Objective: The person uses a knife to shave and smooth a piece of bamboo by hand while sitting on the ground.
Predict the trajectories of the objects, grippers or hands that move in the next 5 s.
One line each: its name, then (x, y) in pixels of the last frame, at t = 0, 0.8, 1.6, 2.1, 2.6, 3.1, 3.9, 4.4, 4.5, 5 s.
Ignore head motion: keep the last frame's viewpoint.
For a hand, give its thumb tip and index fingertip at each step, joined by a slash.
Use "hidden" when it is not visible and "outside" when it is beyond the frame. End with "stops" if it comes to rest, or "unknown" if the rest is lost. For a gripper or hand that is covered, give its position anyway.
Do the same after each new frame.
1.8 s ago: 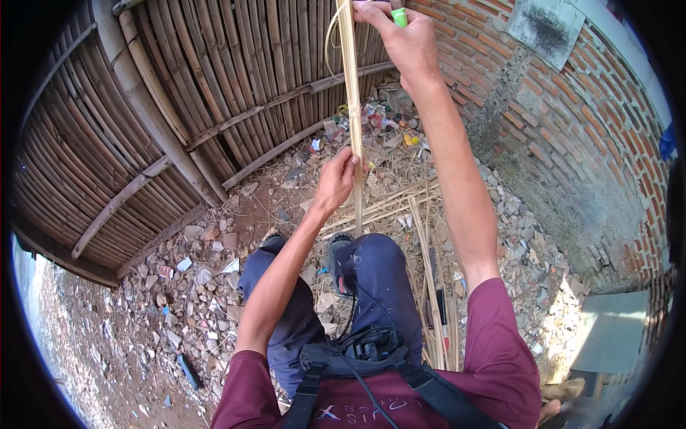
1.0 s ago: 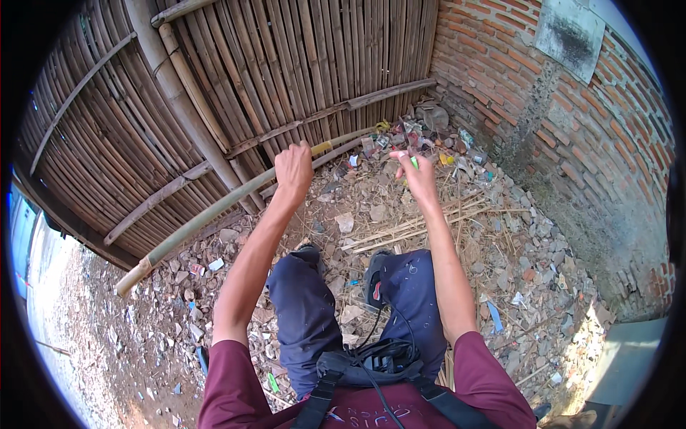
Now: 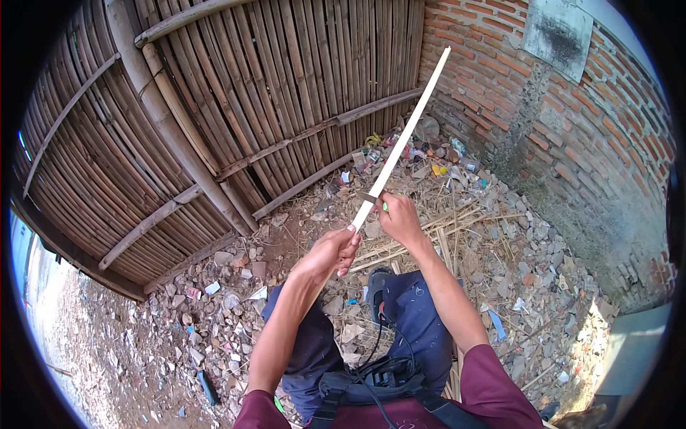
long split bamboo strip: (361, 216) (346, 235) (358, 245) (360, 236) (362, 216) (367, 221) (359, 225) (353, 235) (356, 239) (367, 257)
knife with green handle: (381, 204) (366, 218) (399, 187) (393, 190) (392, 198) (380, 214) (376, 216) (380, 206) (384, 203) (424, 172)
left hand: (353, 225)/(354, 243) (345, 243)/(343, 262) (345, 275)/(343, 294) (353, 252)/(355, 266) (359, 220)/(363, 236) (364, 226)/(367, 240) (355, 232)/(354, 252) (347, 253)/(347, 271) (348, 256)/(347, 272) (347, 293)/(345, 308)
right hand: (379, 204)/(376, 201) (368, 216)/(365, 215) (396, 186)/(391, 183) (380, 191)/(362, 191) (383, 201)/(373, 202) (381, 214)/(381, 215) (377, 207)/(376, 210) (384, 199)/(379, 200) (385, 198)/(381, 199) (418, 175)/(413, 183)

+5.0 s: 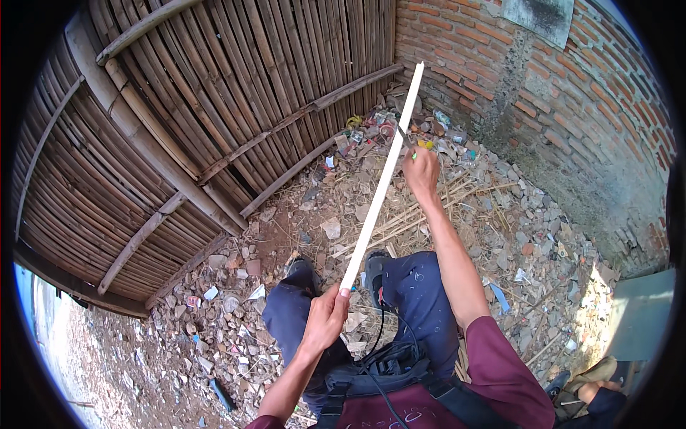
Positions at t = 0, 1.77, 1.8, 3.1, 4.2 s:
long split bamboo strip: (360, 249) (347, 224) (347, 225) (336, 234) (341, 225)
knife with green handle: (412, 151) (370, 201) (370, 201) (363, 195) (359, 215)
left hand: (343, 288)/(343, 304) (351, 224)/(359, 232) (350, 225)/(358, 232) (333, 224)/(340, 241) (340, 227)/(351, 240)
right hand: (405, 155)/(401, 163) (368, 201)/(360, 201) (367, 202)/(359, 200) (365, 204)/(356, 185) (358, 214)/(353, 214)

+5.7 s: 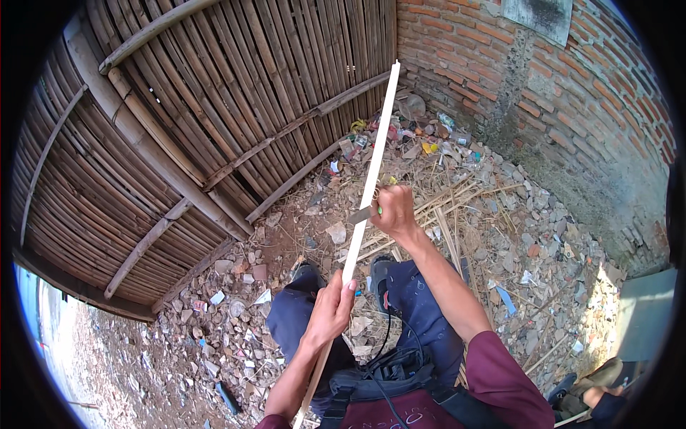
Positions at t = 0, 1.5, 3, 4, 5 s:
long split bamboo strip: (354, 249) (341, 227) (360, 243) (344, 230) (345, 236)
knife with green handle: (375, 211) (388, 183) (408, 168) (364, 207) (361, 210)
left hand: (351, 281)/(347, 292) (348, 232)/(341, 244) (359, 271)/(349, 277) (347, 240)/(343, 245) (348, 249)/(341, 255)
right hand: (371, 196)/(376, 202) (383, 181)/(380, 188) (404, 165)/(400, 165) (363, 200)/(362, 201) (365, 193)/(366, 197)

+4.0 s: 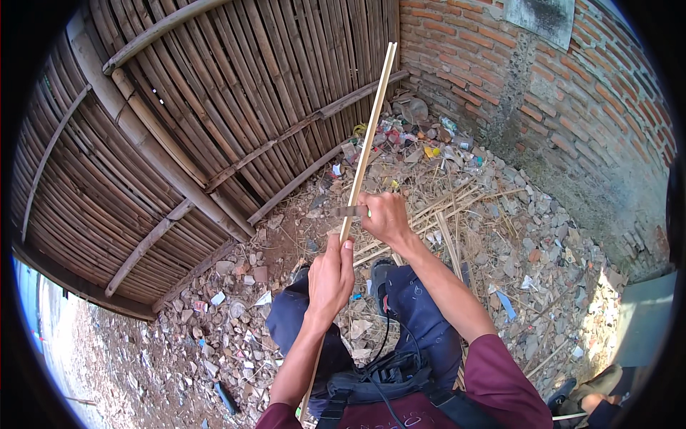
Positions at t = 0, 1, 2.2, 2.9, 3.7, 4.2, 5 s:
long split bamboo strip: (344, 234) (345, 240) (345, 258) (344, 275) (332, 261) (339, 253) (342, 281)
knife with green handle: (364, 211) (361, 214) (370, 201) (394, 170) (367, 210) (356, 222) (383, 172)
left hand: (347, 244)/(343, 248) (348, 253)/(341, 258) (343, 283)/(336, 289) (330, 324)/(325, 328) (332, 282)/(337, 290) (341, 272)/(344, 280) (333, 326)/(335, 334)
right hand: (364, 204)/(363, 205) (366, 198)/(367, 201) (373, 198)/(374, 204) (392, 171)/(389, 176) (363, 201)/(360, 207) (355, 211)/(357, 215) (382, 175)/(377, 176)

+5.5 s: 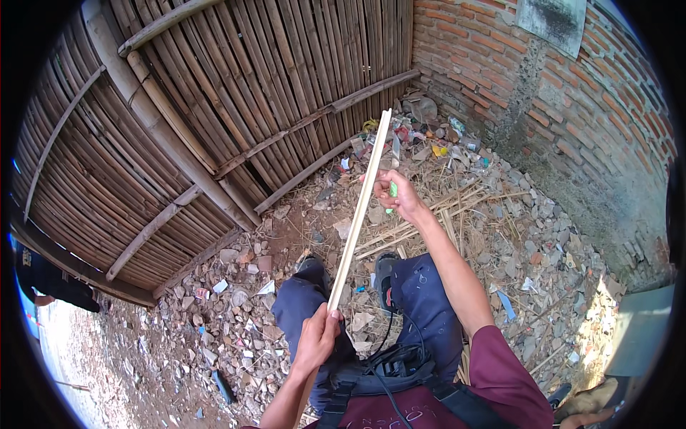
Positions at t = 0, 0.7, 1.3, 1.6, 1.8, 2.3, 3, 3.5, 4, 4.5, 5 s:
long split bamboo strip: (343, 272) (348, 251) (353, 239) (354, 241) (351, 244) (343, 266) (316, 306) (327, 261) (337, 246) (338, 246) (335, 254)
knife with green handle: (393, 178) (394, 174) (374, 196) (373, 200) (369, 200) (381, 172) (429, 170) (378, 193) (356, 214) (359, 206) (364, 196)
left hand: (336, 311)/(339, 320) (357, 242)/(354, 250) (360, 231)/(361, 242) (358, 238)/(356, 249) (355, 240)/(352, 253) (343, 279)/(341, 291) (318, 319)/(321, 330) (329, 266)/(338, 273) (343, 239)/(347, 248) (345, 234)/(348, 243) (341, 247)/(343, 256)
right hand: (384, 175)/(370, 182) (372, 178)/(361, 179) (375, 196)/(372, 198) (373, 194)/(374, 196) (369, 190)/(372, 195) (383, 170)/(384, 172) (424, 164)/(425, 171) (379, 185)/(376, 188) (360, 205)/(362, 208) (362, 196)/(364, 204) (366, 188)/(365, 194)

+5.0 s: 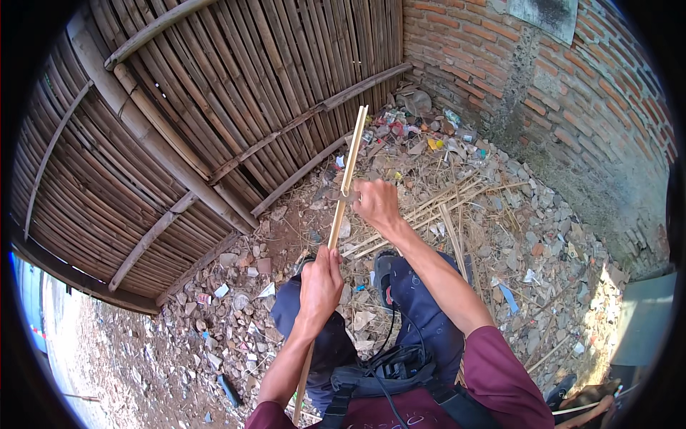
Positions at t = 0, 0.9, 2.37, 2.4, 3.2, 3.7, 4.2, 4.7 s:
long split bamboo strip: (327, 258) (345, 306) (327, 288) (328, 288) (310, 292) (282, 279) (292, 255) (314, 224)
knife with green handle: (355, 196) (401, 169) (403, 157) (403, 157) (404, 166) (402, 164) (471, 160) (510, 226)
left hand: (332, 251)/(335, 260) (339, 318)/(335, 323) (326, 302)/(328, 312) (325, 303)/(327, 312) (300, 312)/(297, 316) (275, 288)/(277, 293) (292, 255)/(292, 262) (313, 224)/(301, 222)
right hand: (356, 189)/(356, 194) (397, 169)/(398, 171) (374, 160)/(373, 156) (373, 160)/(373, 157) (387, 175)/(382, 173) (392, 167)/(377, 164) (449, 165)/(437, 156) (485, 241)/(478, 230)

